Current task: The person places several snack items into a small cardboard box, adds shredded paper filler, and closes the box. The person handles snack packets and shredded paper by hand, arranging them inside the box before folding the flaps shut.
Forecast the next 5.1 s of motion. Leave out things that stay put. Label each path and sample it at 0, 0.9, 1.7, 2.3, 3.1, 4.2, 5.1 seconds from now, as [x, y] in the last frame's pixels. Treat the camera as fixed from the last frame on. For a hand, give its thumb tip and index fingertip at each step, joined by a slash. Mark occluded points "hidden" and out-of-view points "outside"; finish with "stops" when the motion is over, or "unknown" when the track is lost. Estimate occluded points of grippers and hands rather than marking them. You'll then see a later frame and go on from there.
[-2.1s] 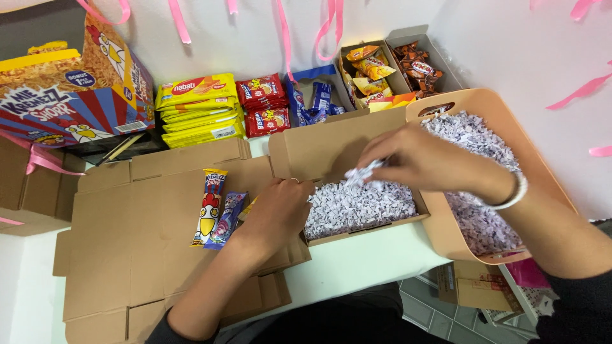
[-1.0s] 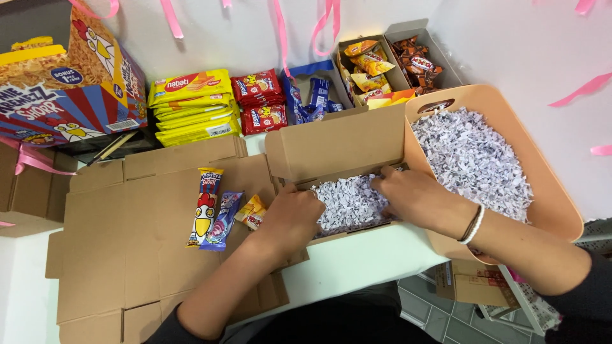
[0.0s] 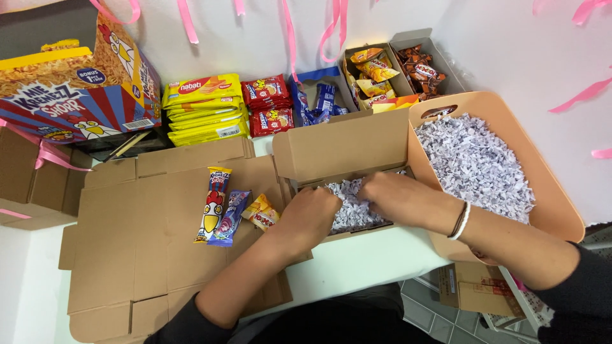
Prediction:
white shredded paper filler: [351, 205] [343, 207] [347, 208] [360, 209] [365, 203] [324, 214] [323, 222]
left hand: [330, 218]/[329, 216] [322, 216]/[325, 210] [327, 218]/[327, 207] [327, 211]/[329, 197] [321, 210]/[325, 191] [312, 183]/[308, 193] [305, 179]/[304, 187]
right hand: [372, 204]/[367, 205] [360, 215]/[353, 202] [360, 215]/[350, 197] [372, 193]/[360, 193] [437, 136]/[434, 136] [327, 222]/[322, 206] [312, 215]/[311, 214]

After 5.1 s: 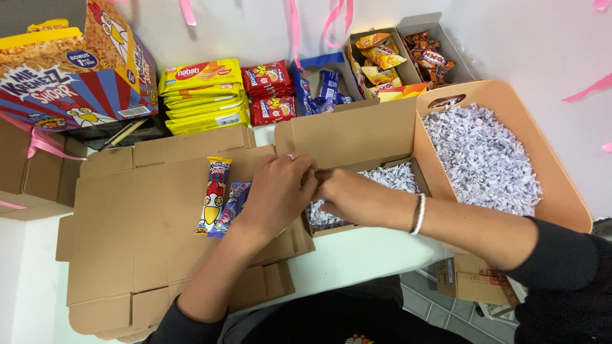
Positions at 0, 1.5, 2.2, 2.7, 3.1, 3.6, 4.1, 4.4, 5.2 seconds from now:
white shredded paper filler: [327, 214] [377, 192] [364, 194] [357, 197] [365, 197] [372, 193] [351, 201] [348, 201] [344, 207]
left hand: [309, 170]/[308, 178] [342, 201]/[339, 199] [338, 206]/[344, 196] [336, 200]/[342, 193] [336, 199]/[341, 192] [338, 198]/[329, 205] [334, 187]/[335, 191] [331, 181]/[324, 193] [331, 165]/[333, 168]
right hand: [317, 207]/[315, 206] [446, 151]/[450, 116] [395, 198]/[400, 194] [377, 204]/[369, 184] [380, 190]/[371, 188] [462, 130]/[467, 116] [367, 203]/[360, 185] [365, 194]/[362, 197] [336, 193]/[331, 189]

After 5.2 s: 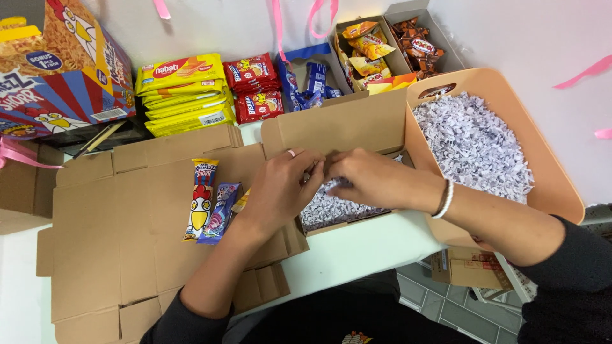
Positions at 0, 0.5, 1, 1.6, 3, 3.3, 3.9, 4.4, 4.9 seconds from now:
white shredded paper filler: [337, 205] [333, 208] [360, 192] [360, 192] [354, 192] [349, 194] [340, 198] [331, 202] [358, 193]
left hand: [321, 164]/[324, 167] [320, 163]/[325, 167] [320, 166]/[321, 170] [326, 171]/[327, 175] stops
right hand: [327, 193]/[323, 188] [326, 196]/[321, 198] [401, 143]/[383, 135] [427, 146]/[419, 137] [402, 193]/[400, 194] [383, 196]/[378, 192] [360, 198]/[351, 192] [347, 206]/[342, 207] [378, 168]/[366, 165]

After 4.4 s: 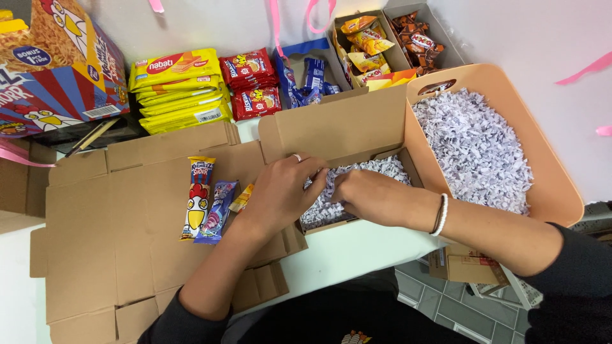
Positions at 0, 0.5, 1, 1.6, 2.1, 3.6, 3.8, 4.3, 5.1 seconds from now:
white shredded paper filler: [329, 201] [357, 192] [357, 192] [337, 197] [327, 204] [331, 199] [328, 200] [357, 191] [357, 191]
left hand: [324, 169]/[324, 176] [321, 169]/[323, 175] [320, 172]/[320, 178] [320, 167]/[321, 173] [317, 163]/[321, 167] [310, 155]/[315, 158] [310, 155]/[314, 158] [311, 157]/[316, 161] [328, 217]/[314, 217]
right hand: [345, 204]/[340, 205] [377, 166]/[365, 164] [465, 100]/[482, 118] [347, 189]/[340, 182] [331, 190]/[332, 196] [341, 187]/[337, 179] [345, 201]/[338, 185] [368, 172]/[353, 169] [440, 140]/[443, 127]

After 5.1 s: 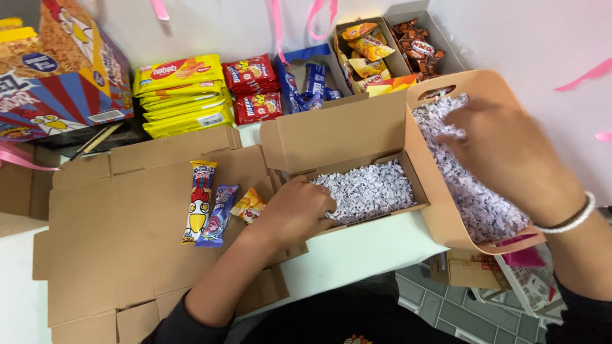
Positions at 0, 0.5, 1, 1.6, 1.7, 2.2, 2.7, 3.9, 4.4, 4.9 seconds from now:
white shredded paper filler: [363, 191] [351, 194] [329, 207] [379, 181] [378, 181] [331, 209] [361, 194] [361, 195] [365, 191] [344, 193]
left hand: [329, 220]/[316, 221] [326, 213]/[330, 215] [321, 183]/[313, 188] [314, 159]/[306, 169] [314, 159]/[307, 169] [313, 157]/[306, 170] [333, 181]/[326, 185] [324, 201]/[324, 197] [305, 205]/[310, 216] [328, 216]/[330, 208]
right hand: [441, 145]/[444, 133] [381, 200]/[381, 207] [336, 204]/[333, 199] [307, 203]/[311, 203] [313, 202]/[313, 205] [310, 191]/[307, 197] [401, 148]/[391, 140] [385, 179]/[381, 183] [461, 138]/[466, 130] [364, 211]/[365, 210]

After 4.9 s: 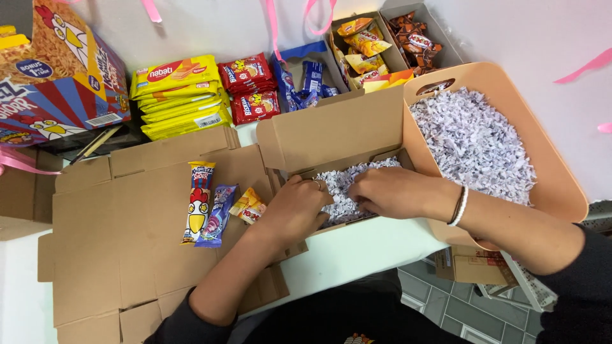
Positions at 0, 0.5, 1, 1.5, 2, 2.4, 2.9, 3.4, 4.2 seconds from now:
white shredded paper filler: [341, 191] [336, 202] [349, 195] [341, 198] [322, 208] [327, 208] [326, 212] [330, 196] [340, 197]
left hand: [326, 215]/[328, 207] [313, 202]/[325, 156] [321, 215]/[321, 207] [318, 182]/[319, 182] [310, 167]/[310, 169] stops
right hand: [362, 209]/[363, 208] [348, 205]/[343, 198] [377, 189]/[383, 194] [355, 185]/[358, 190] [326, 202]/[329, 209] [334, 184]/[329, 192] [323, 187]/[319, 196] [352, 206]/[356, 213] [378, 203]/[374, 206]

